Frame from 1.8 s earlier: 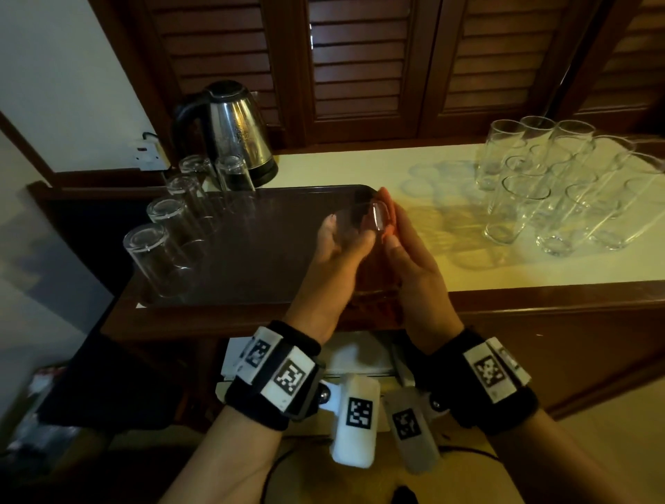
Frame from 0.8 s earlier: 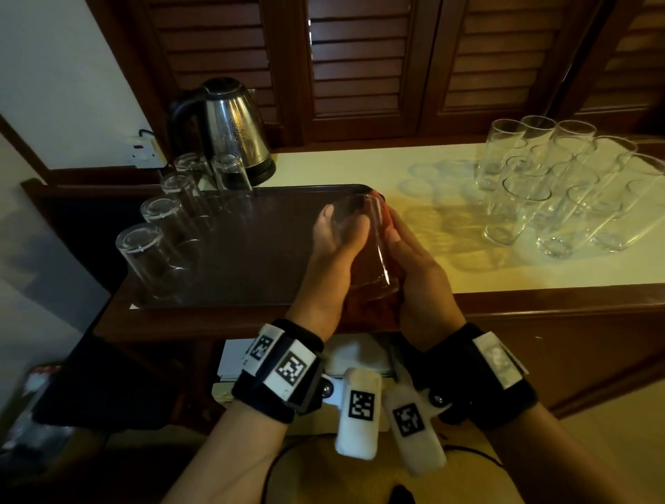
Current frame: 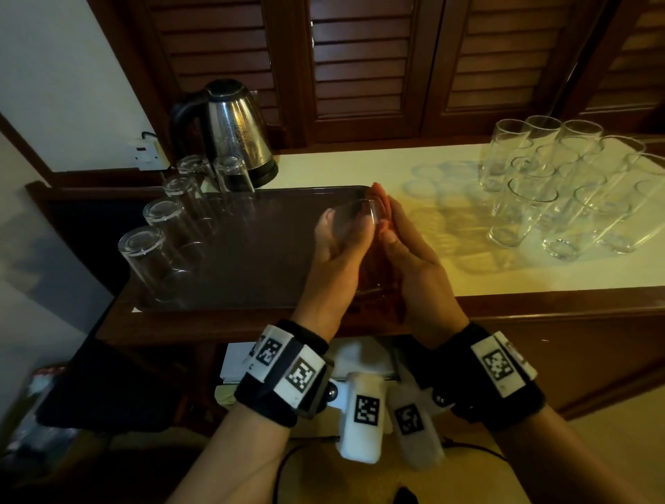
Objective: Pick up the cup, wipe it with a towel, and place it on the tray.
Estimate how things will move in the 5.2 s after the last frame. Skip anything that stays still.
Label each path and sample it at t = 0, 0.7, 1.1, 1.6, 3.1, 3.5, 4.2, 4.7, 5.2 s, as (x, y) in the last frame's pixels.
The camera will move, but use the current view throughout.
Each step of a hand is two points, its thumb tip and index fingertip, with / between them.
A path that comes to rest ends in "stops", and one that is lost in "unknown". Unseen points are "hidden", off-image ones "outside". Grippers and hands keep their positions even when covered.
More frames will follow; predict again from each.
clear drinking glass: (366, 244) (366, 249) (369, 250) (360, 249) (373, 257) (347, 253) (353, 247) (338, 236) (343, 243)
orange towel: (381, 218) (387, 221) (388, 220) (375, 218) (385, 246) (371, 273) (383, 242) (373, 230) (375, 249)
left hand: (374, 214)/(343, 208) (374, 226)/(344, 209) (365, 231)/(351, 221) (369, 225)/(349, 216) (366, 210)/(375, 227) (352, 215)/(367, 227) (357, 271)/(340, 224) (354, 261)/(326, 214) (357, 261)/(316, 191)
right hand: (385, 226)/(377, 194) (387, 227)/(386, 194) (389, 228)/(388, 192) (377, 227)/(380, 191) (395, 226)/(374, 204) (372, 245)/(356, 223) (391, 231)/(382, 208) (378, 220)/(368, 201) (381, 223)/(364, 227)

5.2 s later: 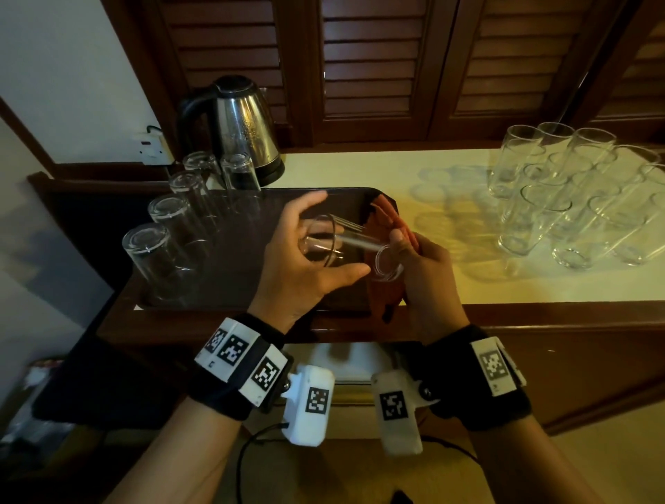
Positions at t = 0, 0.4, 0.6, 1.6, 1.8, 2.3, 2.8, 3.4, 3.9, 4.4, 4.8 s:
clear drinking glass: (353, 247) (348, 229) (341, 232) (317, 255) (318, 259) (329, 258) (332, 259) (342, 260) (346, 240) (351, 229) (351, 233)
orange towel: (386, 255) (382, 274) (396, 269) (331, 255) (347, 258) (352, 244) (350, 243) (353, 260) (356, 239) (367, 228) (357, 236)
left hand: (369, 267)/(328, 193) (364, 239)/(341, 208) (362, 218)/(340, 197) (349, 275)/(353, 235) (345, 272)/(347, 244) (350, 267)/(346, 247) (352, 270)/(350, 245) (370, 261)/(366, 247) (342, 259)/(360, 222) (347, 254)/(362, 234) (360, 269)/(341, 202)
right hand: (392, 228)/(375, 232) (384, 230)/(367, 237) (407, 229)/(393, 236) (354, 269)/(326, 248) (368, 254)/(345, 233) (386, 231)/(353, 219) (370, 246)/(378, 213) (353, 284)/(349, 246) (364, 261)/(364, 213) (365, 232)/(365, 209) (363, 241)/(375, 223)

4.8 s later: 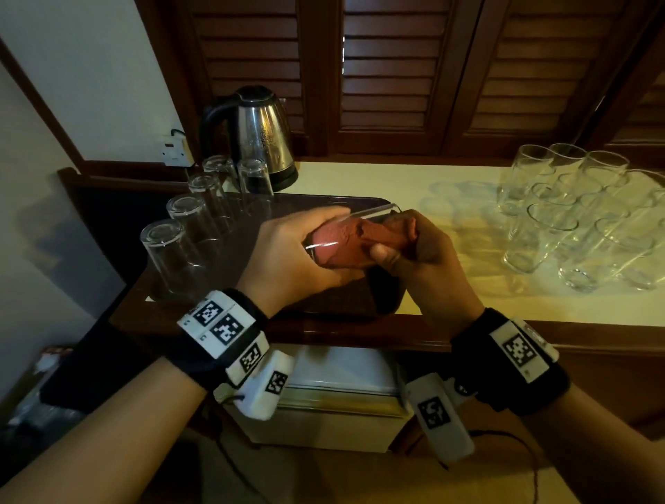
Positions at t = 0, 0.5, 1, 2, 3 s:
clear drinking glass: (355, 238) (364, 252) (371, 245) (353, 240) (353, 227)
orange towel: (361, 241) (369, 256) (375, 249) (359, 243) (363, 232)
left hand: (361, 273)/(348, 208) (369, 285)/(356, 222) (376, 278)/(362, 216) (358, 271)/(343, 222) (362, 247)/(348, 214)
right hand: (366, 246)/(378, 230) (379, 263)/(381, 252) (385, 258)/(388, 242) (366, 247)/(368, 237) (368, 239)/(379, 230)

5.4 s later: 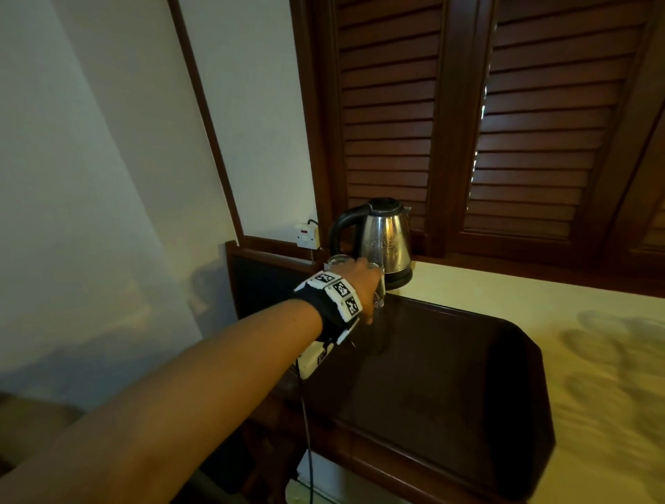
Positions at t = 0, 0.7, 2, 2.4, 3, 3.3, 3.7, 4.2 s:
orange towel: hidden hidden hidden hidden (488, 398) (473, 390) (465, 420) (483, 425)
clear drinking glass: hidden hidden outside outside (444, 389) (431, 386) (444, 383) (466, 390)
left hand: (367, 323)/(376, 279) (358, 305)/(372, 277) outside outside (463, 360)/(475, 365) (466, 361)/(444, 345) (433, 346)/(474, 370) (467, 362)/(480, 361)

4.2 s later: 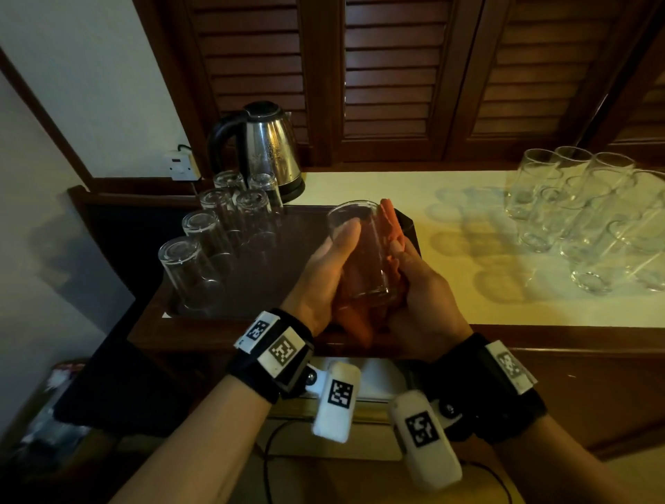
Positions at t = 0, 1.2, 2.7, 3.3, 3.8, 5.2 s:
orange towel: (378, 272) (395, 239) (388, 274) (390, 272) (395, 263) (384, 265)
clear drinking glass: (363, 253) (372, 241) (372, 261) (370, 265) (371, 265) (363, 267)
left hand: (360, 224)/(370, 228) (396, 214)/(354, 201) (364, 232)/(377, 239) (362, 245)/(352, 235) (379, 243)/(363, 230) (374, 245)/(364, 241)
right hand: (389, 243)/(369, 223) (393, 234)/(390, 191) (399, 245)/(384, 222) (389, 254)/(386, 220) (393, 252)/(392, 218) (382, 254)/(378, 219)

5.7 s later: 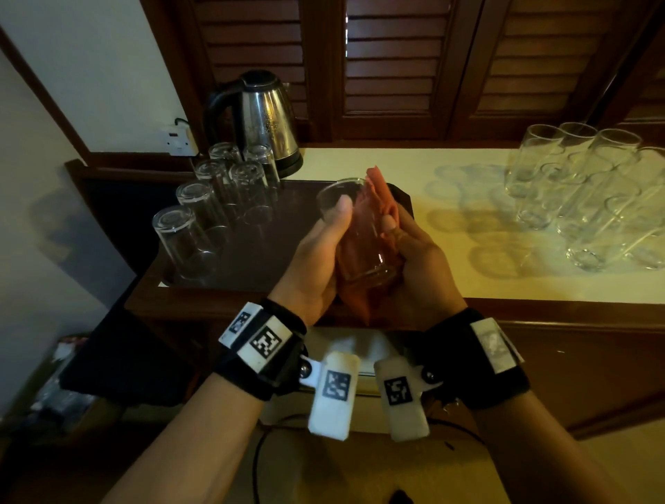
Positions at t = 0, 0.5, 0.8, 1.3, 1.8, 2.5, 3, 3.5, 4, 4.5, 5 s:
orange towel: (374, 244) (383, 238) (387, 231) (390, 244) (386, 260) (397, 229) (392, 229) (390, 233) (384, 239) (394, 263) (420, 239)
clear drinking glass: (356, 233) (366, 225) (365, 235) (372, 230) (364, 234) (355, 233) (355, 237) (355, 236) (348, 230) (343, 225) (351, 271)
left hand: (354, 200)/(376, 213) (363, 199)/(383, 208) (381, 197)/(382, 207) (382, 199)/(395, 211) (387, 211)/(394, 217) (368, 256)/(334, 203) (373, 265)/(336, 205) (370, 257)/(337, 205) (365, 255)/(327, 195) (357, 246)/(336, 207) (375, 285)/(374, 245)
right hand: (379, 221)/(369, 188) (393, 215)/(379, 188) (387, 218)/(383, 180) (399, 215)/(381, 194) (394, 226)/(374, 202) (402, 212)/(393, 182) (409, 218)/(387, 214) (401, 216)/(384, 202) (390, 230)/(373, 211) (414, 232)/(396, 223) (444, 209)/(436, 199)

